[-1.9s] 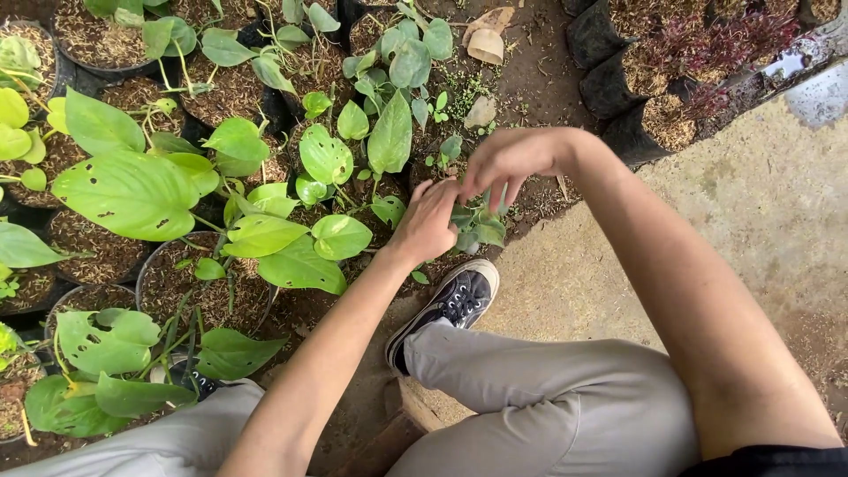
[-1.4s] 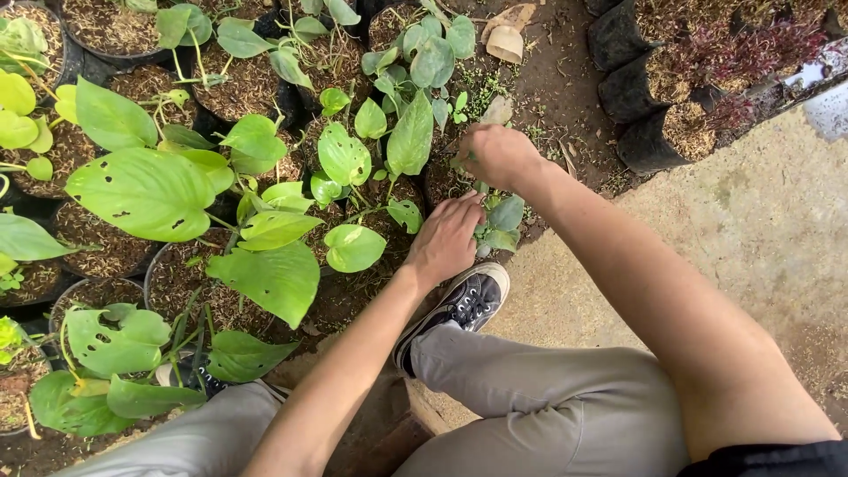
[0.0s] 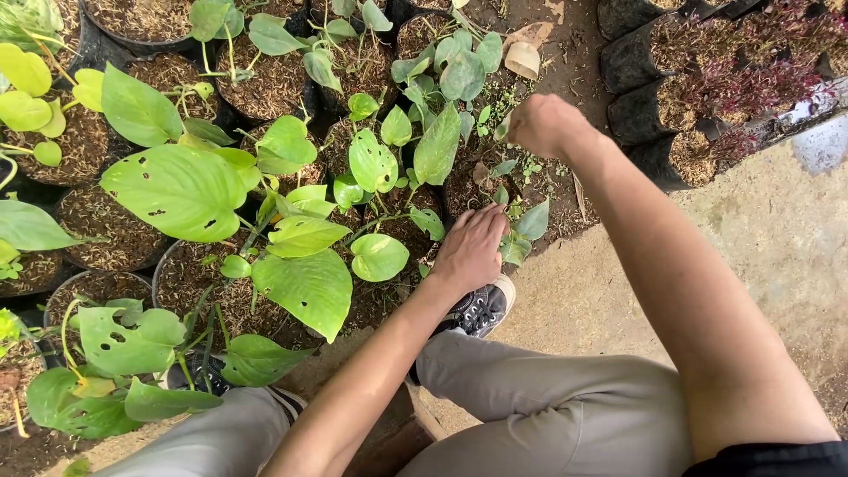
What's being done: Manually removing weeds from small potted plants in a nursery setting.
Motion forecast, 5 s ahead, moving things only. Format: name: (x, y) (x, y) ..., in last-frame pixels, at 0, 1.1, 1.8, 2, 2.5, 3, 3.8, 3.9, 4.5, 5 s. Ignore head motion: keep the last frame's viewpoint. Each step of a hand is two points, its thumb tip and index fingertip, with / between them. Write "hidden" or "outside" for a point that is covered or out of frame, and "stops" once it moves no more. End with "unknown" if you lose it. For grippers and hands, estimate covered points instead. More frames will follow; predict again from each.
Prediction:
left hand: (496, 253)/(504, 239) (439, 202)/(443, 189) (488, 250)/(475, 233) (490, 238)/(488, 226) (445, 259)/(468, 249) (404, 232)/(431, 209) (433, 228)/(450, 214) (422, 227)/(454, 175) (451, 225)/(488, 181) (453, 225)/(493, 181)
right hand: (509, 134)/(510, 136) (505, 182)/(506, 180) (525, 216)/(513, 207) (533, 175)/(523, 167) (469, 158)/(453, 113) (460, 237)/(448, 223) (482, 146)/(480, 115) (480, 148)/(476, 112) (485, 148)/(489, 150) (489, 138)/(490, 136)

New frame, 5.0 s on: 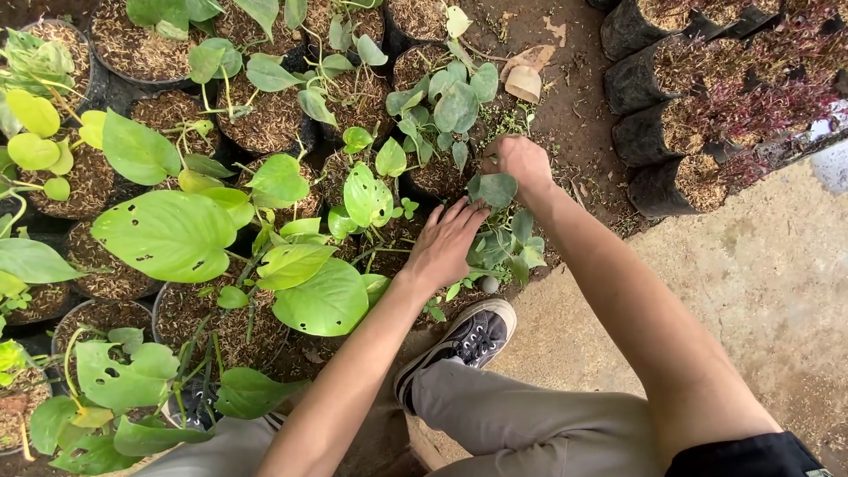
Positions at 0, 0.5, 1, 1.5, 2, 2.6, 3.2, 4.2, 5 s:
left hand: (450, 259)/(489, 215) (450, 261)/(488, 219) (463, 263)/(483, 229) (470, 263)/(486, 223) (465, 264)/(480, 228) (464, 264)/(480, 224) (461, 264)/(484, 219) (451, 286)/(481, 237) (471, 264)/(480, 222)
right hand: (490, 166)/(491, 164) (530, 150)/(550, 126) (436, 203)/(440, 199) (472, 162)/(467, 165) (434, 203)/(442, 195) (440, 193)/(449, 196) (429, 190)/(442, 190) (430, 211)/(430, 212) (456, 135)/(448, 90)

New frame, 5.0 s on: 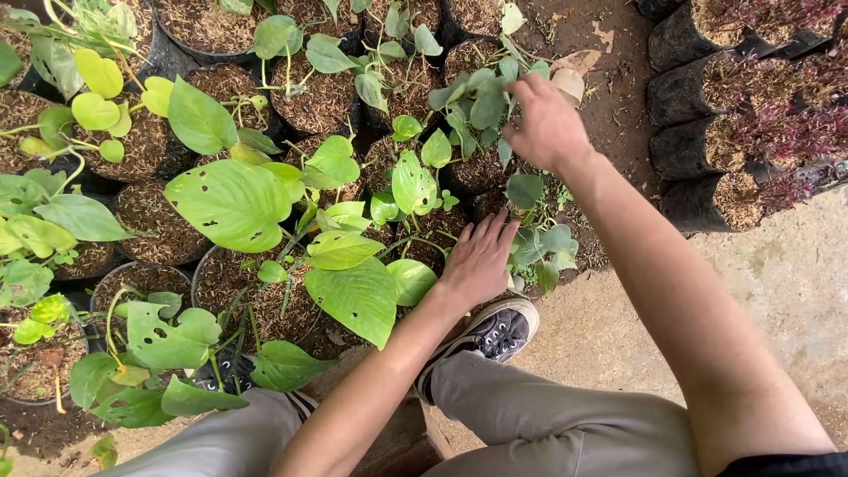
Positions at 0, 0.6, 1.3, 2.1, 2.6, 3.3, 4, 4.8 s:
left hand: (504, 259)/(518, 218) (418, 205)/(410, 172) (415, 205)/(425, 186) (441, 188)/(445, 166) (449, 204)/(456, 174) (400, 200)/(402, 193) (390, 98)/(400, 113) (252, 110)/(269, 118)
right hand: (504, 130)/(500, 84) (462, 179)/(427, 139) (469, 186)/(440, 167) (485, 158)/(487, 139) (494, 160)/(493, 160) (486, 190)/(490, 163) (453, 104)/(459, 96) (421, 129)/(417, 119)

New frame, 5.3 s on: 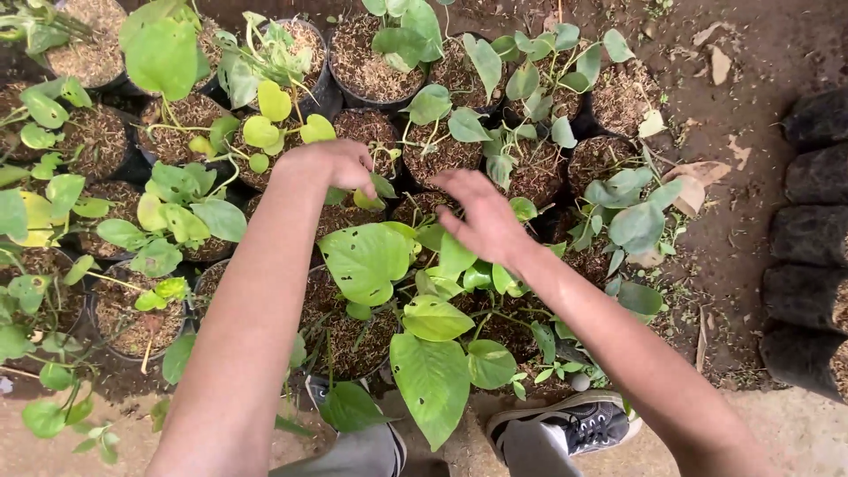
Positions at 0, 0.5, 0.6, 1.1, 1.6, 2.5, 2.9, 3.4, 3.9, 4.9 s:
left hand: (370, 197)/(367, 171) (310, 174)/(320, 183) (330, 166)/(336, 176) (465, 148)/(471, 132) (479, 176)/(489, 134) (530, 196)/(518, 178) (527, 198)/(517, 175) (536, 198)/(522, 177) (530, 201)/(520, 179) (465, 182)/(459, 160)
right hand: (441, 209)/(428, 183) (393, 305)/(381, 282) (393, 308)/(382, 287) (451, 232)/(449, 216) (498, 190)/(500, 147) (556, 196)/(540, 181) (612, 215)/(632, 182) (555, 253)/(554, 232) (572, 226)/(583, 204) (508, 199)/(509, 176)

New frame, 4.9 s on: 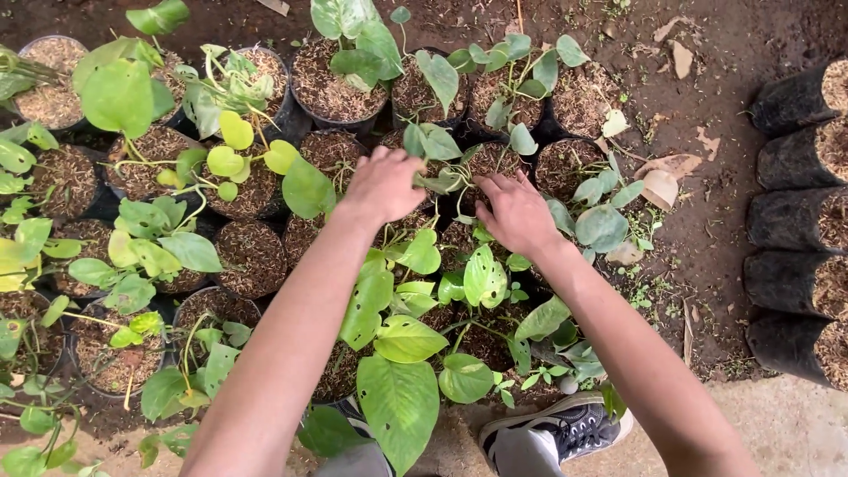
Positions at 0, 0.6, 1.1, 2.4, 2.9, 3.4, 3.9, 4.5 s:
left hand: (429, 193)/(424, 172) (326, 128)/(344, 96) (129, 202)/(143, 215) (173, 343)/(181, 319) (223, 349)/(230, 326) (177, 422)/(184, 393) outside outside
right hand: (475, 207)/(475, 184) (476, 195)/(474, 166) (466, 222)/(463, 194) (303, 313)/(296, 297) (315, 318)/(320, 303) (224, 313)/(234, 291) (192, 331)/(199, 310) (158, 345)/(169, 328)

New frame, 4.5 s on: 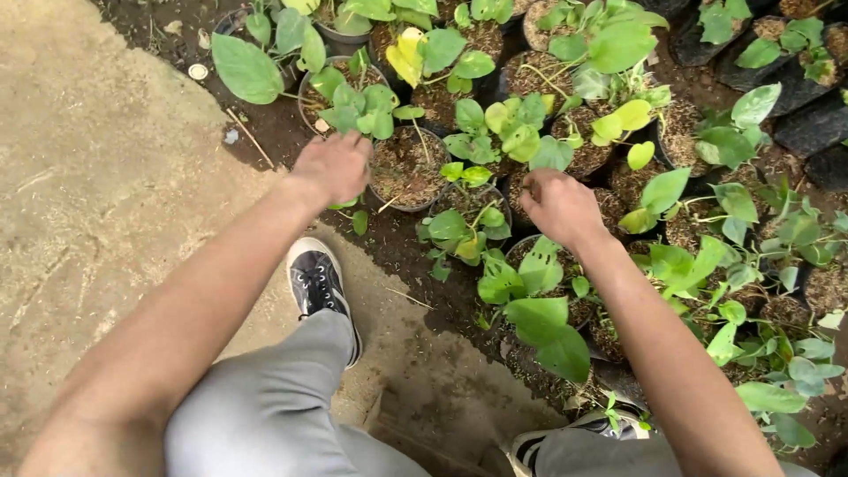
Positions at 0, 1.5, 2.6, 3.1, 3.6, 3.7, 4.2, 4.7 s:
left hand: (368, 173)/(370, 155) (350, 165)/(334, 158) (334, 141)/(331, 129) (339, 105)/(341, 91) (292, 111)/(288, 115) (295, 115)/(297, 116) (245, 102)/(219, 56) (258, 106)/(257, 79)
right hand: (524, 197)/(523, 191) (497, 200)/(496, 194) (401, 125)/(401, 124) (413, 119)/(411, 116) (340, 82)/(338, 77) (320, 57)/(322, 39) (268, 95)/(246, 62) (258, 94)/(256, 73)

